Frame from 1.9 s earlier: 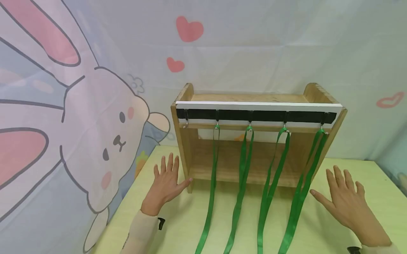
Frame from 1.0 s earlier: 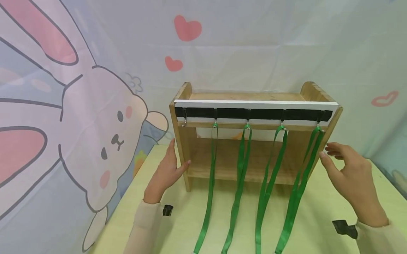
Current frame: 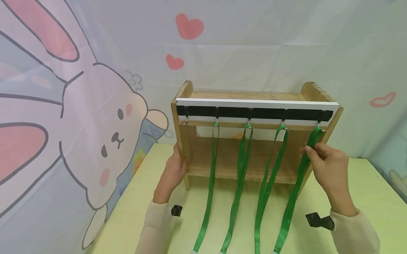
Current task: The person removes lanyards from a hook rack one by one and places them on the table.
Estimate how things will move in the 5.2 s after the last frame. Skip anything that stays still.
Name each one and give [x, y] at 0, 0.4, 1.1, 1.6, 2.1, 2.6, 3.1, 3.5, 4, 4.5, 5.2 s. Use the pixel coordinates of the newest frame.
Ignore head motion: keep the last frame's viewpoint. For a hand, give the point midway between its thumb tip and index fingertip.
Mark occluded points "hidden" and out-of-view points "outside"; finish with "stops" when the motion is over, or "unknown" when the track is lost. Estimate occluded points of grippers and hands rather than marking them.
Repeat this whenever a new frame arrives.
green lanyard: [295, 189] [293, 186] [309, 193] [306, 198] [298, 205] [283, 217] [278, 225] [280, 228] [279, 230] [280, 231] [274, 231]
right hand: [296, 147] [301, 141] [315, 151] [310, 165] [295, 181] [273, 196] [269, 209] [270, 214] [272, 221] [281, 216] [294, 172]

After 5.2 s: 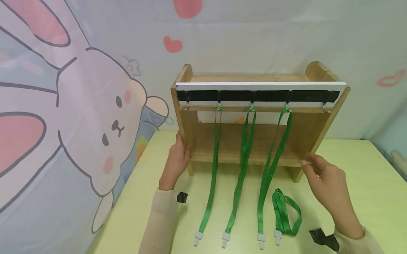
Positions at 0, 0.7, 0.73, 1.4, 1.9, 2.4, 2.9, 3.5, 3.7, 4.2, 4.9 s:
green lanyard: [268, 174] [268, 174] [268, 174] [263, 173] [267, 174] [264, 180] [259, 186] [256, 204] [254, 209] [252, 214] [249, 216]
right hand: [297, 157] [279, 136] [278, 135] [262, 133] [268, 132] [262, 147] [252, 165] [250, 187] [249, 193] [246, 201] [247, 209]

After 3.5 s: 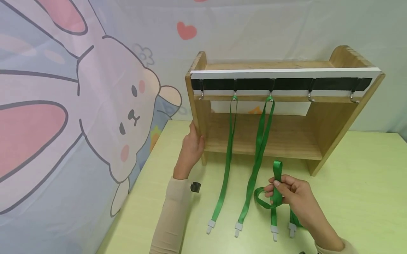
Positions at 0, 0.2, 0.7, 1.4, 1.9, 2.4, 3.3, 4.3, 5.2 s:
green lanyard: [270, 198] [268, 201] [266, 207] [261, 208] [263, 208] [256, 212] stops
green lanyard: [258, 163] [258, 163] [258, 163] [258, 163] [258, 163] [258, 163] [258, 163] [251, 165] [245, 170]
right hand: [265, 179] [264, 185] [260, 193] [260, 202] [268, 199] [274, 175] [267, 137] [249, 130] [243, 129]

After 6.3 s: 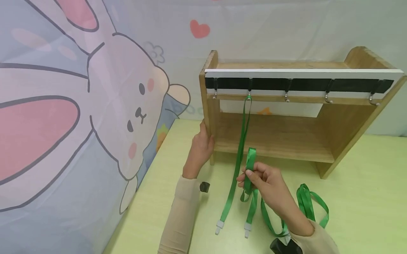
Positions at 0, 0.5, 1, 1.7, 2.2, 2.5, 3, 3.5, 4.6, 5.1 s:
green lanyard: [249, 190] [249, 201] [247, 207] [245, 206] [245, 207] [238, 207] stops
right hand: [239, 170] [242, 189] [240, 194] [245, 200] [246, 196] [252, 186] [257, 162] [250, 142] [232, 127] [229, 124]

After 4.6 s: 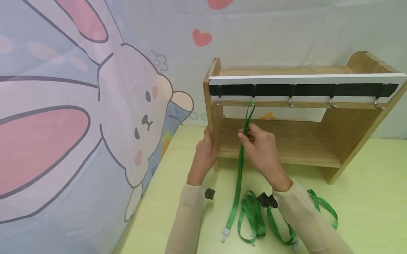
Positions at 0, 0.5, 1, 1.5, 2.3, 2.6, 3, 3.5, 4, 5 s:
green lanyard: [240, 168] [238, 168] [231, 167] [226, 179] [224, 193] [225, 200] [222, 206] [221, 208] [221, 209] [224, 210]
right hand: [236, 132] [233, 129] [228, 127] [216, 147] [213, 174] [216, 185] [217, 192] [214, 198] [216, 202] [227, 201]

